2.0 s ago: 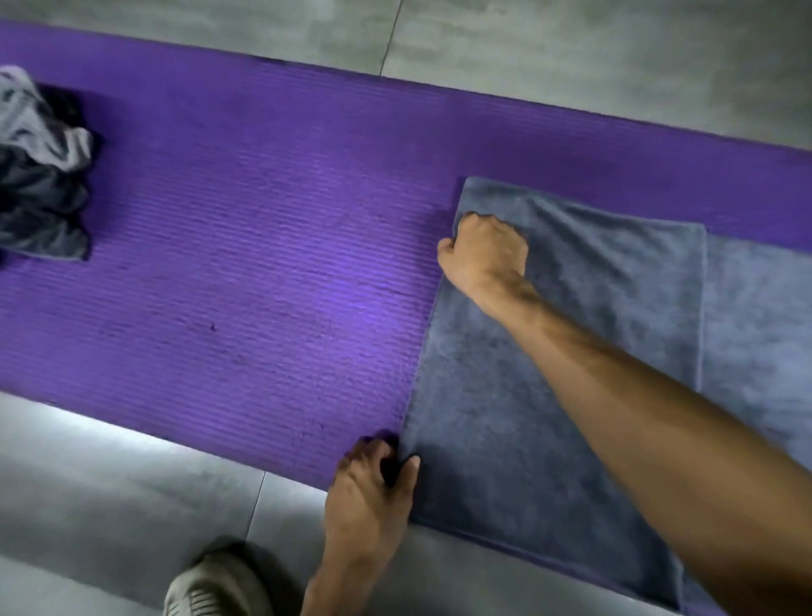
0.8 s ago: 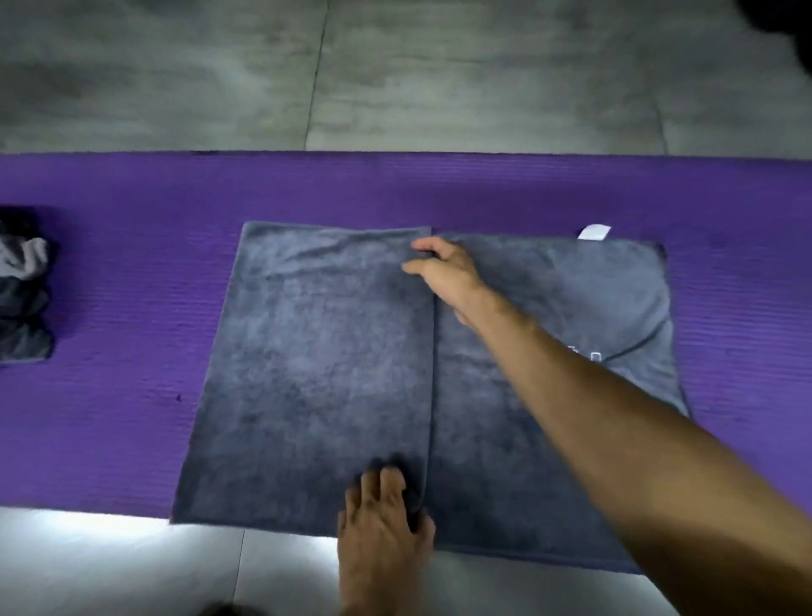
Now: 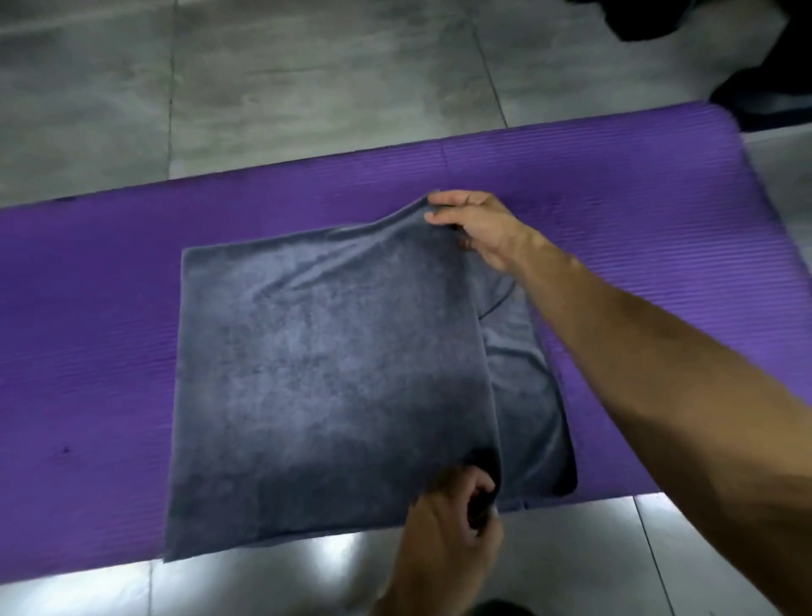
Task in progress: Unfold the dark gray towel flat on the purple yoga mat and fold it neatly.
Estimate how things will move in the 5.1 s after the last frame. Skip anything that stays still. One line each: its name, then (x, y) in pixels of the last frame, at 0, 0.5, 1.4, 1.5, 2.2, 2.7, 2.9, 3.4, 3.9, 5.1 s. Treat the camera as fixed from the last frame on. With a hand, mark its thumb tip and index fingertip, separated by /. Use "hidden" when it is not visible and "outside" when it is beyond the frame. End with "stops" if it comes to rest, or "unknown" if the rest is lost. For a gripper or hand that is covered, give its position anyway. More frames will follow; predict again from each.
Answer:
dark gray towel: (355, 375) (377, 372) (381, 360) (380, 359) (376, 360) (371, 374) (366, 372) (370, 379) (356, 340) (373, 424)
left hand: (497, 516)/(490, 485) (576, 491)/(574, 471) (327, 295)/(309, 263) (305, 267)/(284, 238) (311, 344)/(291, 309) (247, 494)/(232, 454) (246, 498)/(233, 458) (237, 534)/(229, 512) (167, 423)/(178, 425) (241, 476)/(250, 464)
right hand: (426, 218)/(425, 202) (485, 220)/(486, 203) (445, 292)/(456, 255) (443, 291)/(455, 252) (429, 289)/(451, 247) (423, 429)/(428, 384) (489, 447)/(520, 403) (548, 476)/(554, 468) (535, 362)/(540, 362) (537, 440)/(523, 423)

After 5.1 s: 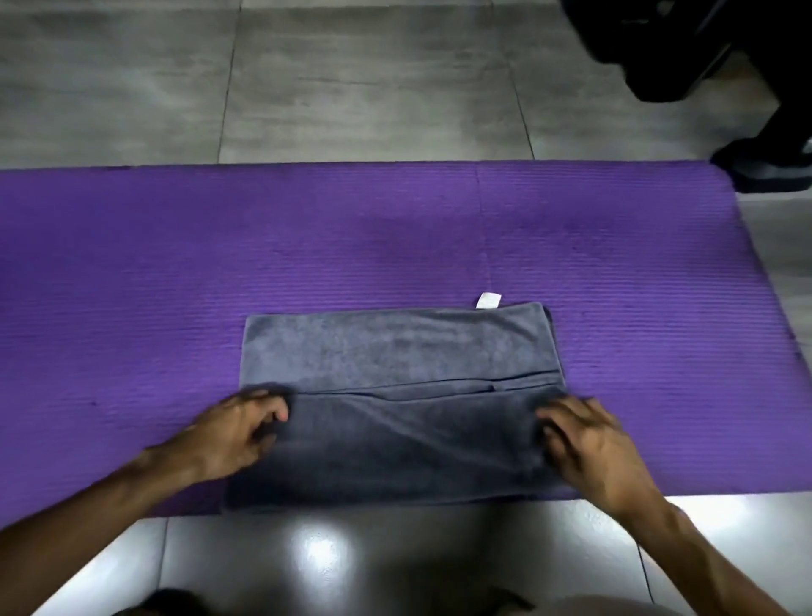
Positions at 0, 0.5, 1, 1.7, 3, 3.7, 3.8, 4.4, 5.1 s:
dark gray towel: (400, 406) (407, 406) (404, 405) (402, 387) (404, 372) (406, 364) (404, 374) stops
left hand: (271, 442)/(280, 432) (265, 420)/(260, 405) (248, 411)/(257, 402) (240, 340)/(251, 330) (306, 350)/(284, 320) (366, 429)/(361, 386) (343, 428)/(329, 390) (302, 351)/(287, 315) (260, 414)/(254, 417)
right hand: (547, 435)/(534, 420) (536, 410)/(551, 400) (548, 397)/(541, 375) (542, 317)/(544, 311) (487, 338)/(509, 305) (397, 417)/(404, 373) (428, 425)/(436, 386) (485, 341)/(505, 307) (481, 344)/(493, 321)

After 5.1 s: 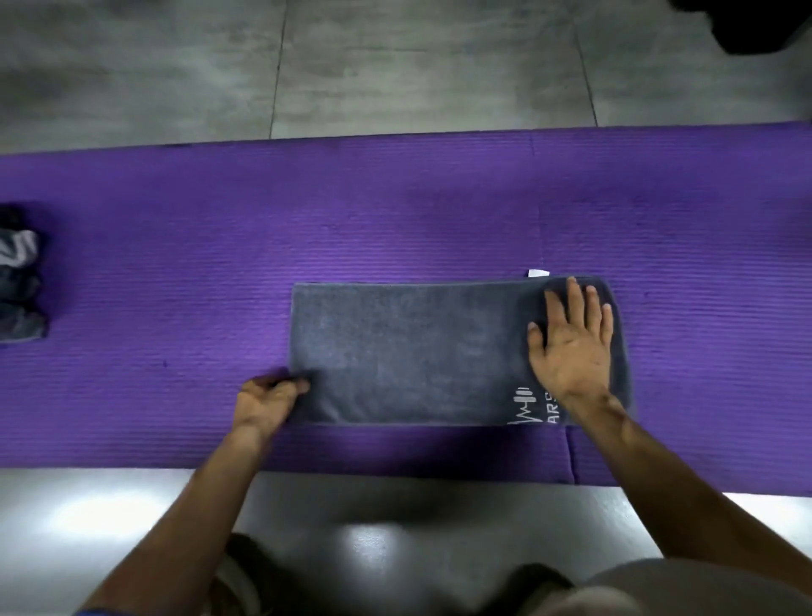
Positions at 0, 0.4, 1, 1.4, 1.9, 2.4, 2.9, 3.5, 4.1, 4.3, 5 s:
dark gray towel: (450, 353) (504, 343) (534, 353) (538, 352) (526, 367) (517, 366) (520, 365) (535, 367) (537, 436) (498, 408) (493, 406)
left hand: (310, 382)/(304, 385) (429, 375)/(415, 321) (466, 444)/(455, 397) (485, 429)/(481, 378) (490, 366)/(473, 315) (503, 394)/(480, 337) (479, 467)/(499, 422) (489, 448)/(522, 426) (441, 348)/(434, 325) (430, 379)/(430, 354) (452, 448)/(441, 401)
right hand: (531, 324)/(544, 300) (438, 332)/(430, 322) (599, 331)/(598, 291) (609, 330)/(602, 303) (599, 338)/(602, 319) (537, 330)/(554, 294) (549, 343)/(565, 303) (577, 453)/(589, 394) (611, 352)/(615, 349) (563, 356)/(568, 337) (542, 357)/(545, 327)

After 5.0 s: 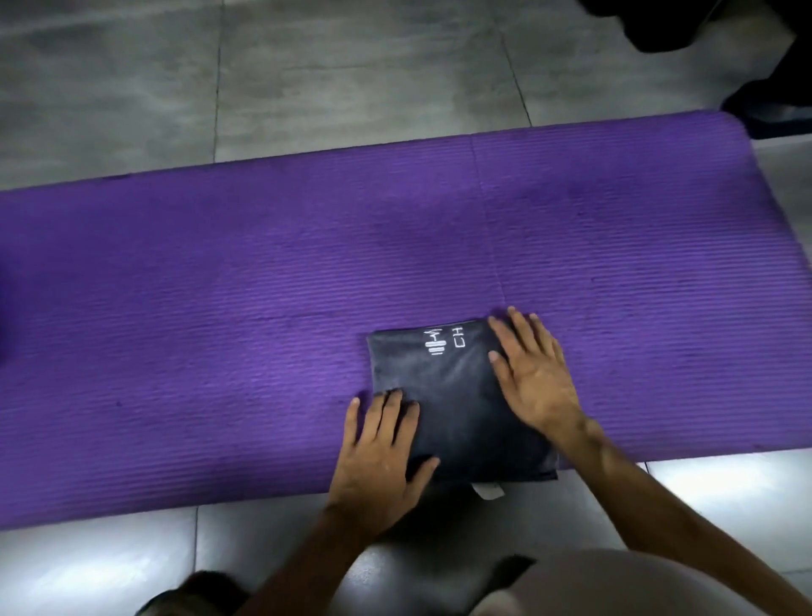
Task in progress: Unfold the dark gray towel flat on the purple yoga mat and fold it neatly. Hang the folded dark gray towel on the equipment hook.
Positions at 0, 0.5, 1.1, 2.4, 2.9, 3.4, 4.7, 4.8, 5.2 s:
left hand: (423, 450)/(408, 405) (379, 338)/(381, 335) (403, 423)/(379, 382) unknown
right hand: (500, 349)/(501, 320) (501, 327)/(518, 323) (470, 357)/(475, 321) unknown

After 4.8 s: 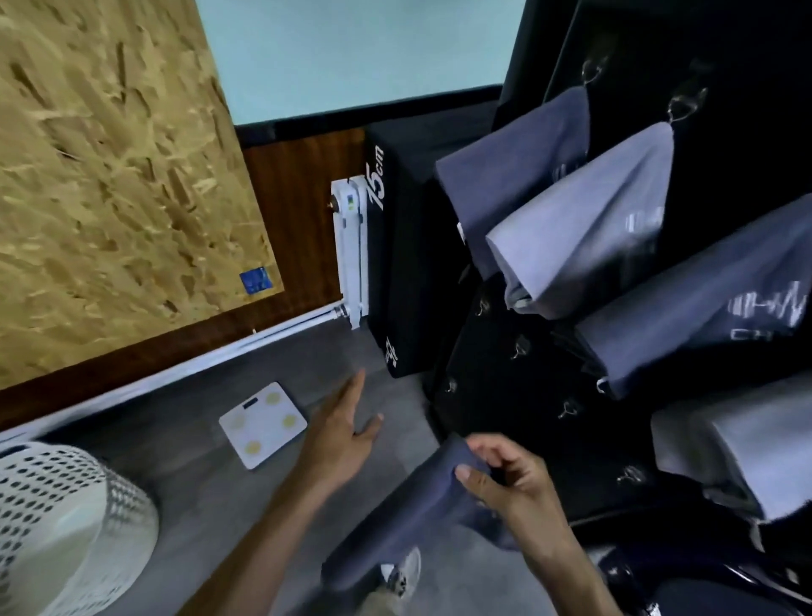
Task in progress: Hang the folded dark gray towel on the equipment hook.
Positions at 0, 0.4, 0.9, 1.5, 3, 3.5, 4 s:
dark gray towel: (412, 511) (458, 394) (462, 345) (468, 358) (456, 350) stops
left hand: (383, 405)/(364, 359) (442, 356)/(436, 352) (449, 338)/(450, 331) (463, 330)/(470, 321) (325, 397)/(327, 370) outside outside
right hand: (455, 467)/(459, 449) (447, 353)/(450, 343) (463, 329)/(464, 326) (482, 323)/(483, 323) (381, 439)/(400, 407) outside outside

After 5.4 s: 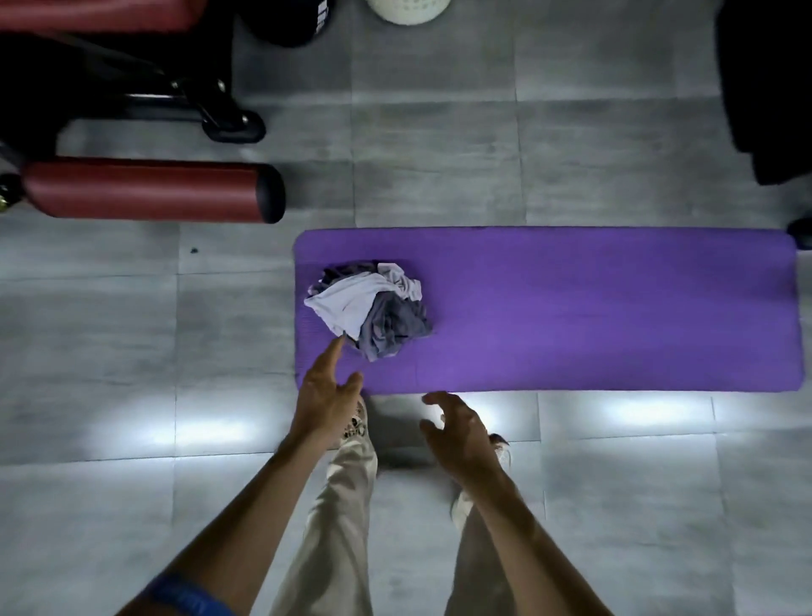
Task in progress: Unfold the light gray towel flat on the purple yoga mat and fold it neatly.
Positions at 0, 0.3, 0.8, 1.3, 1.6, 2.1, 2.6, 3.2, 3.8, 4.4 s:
light gray towel: (353, 298) (353, 298) (347, 299) (321, 260) (350, 211) (552, 367) outside outside outside outside
left hand: (353, 372)/(336, 338) (312, 361)/(300, 338) (319, 346)/(317, 328) (322, 304)/(302, 262) (323, 234)/(327, 224) (776, 267)/(751, 348) outside outside outside outside
right hand: (416, 414)/(416, 392) (354, 373)/(352, 362) (345, 315)/(349, 312) (339, 267)/(333, 261) (382, 170)/(366, 163) (546, 454)/(604, 331) outside unknown

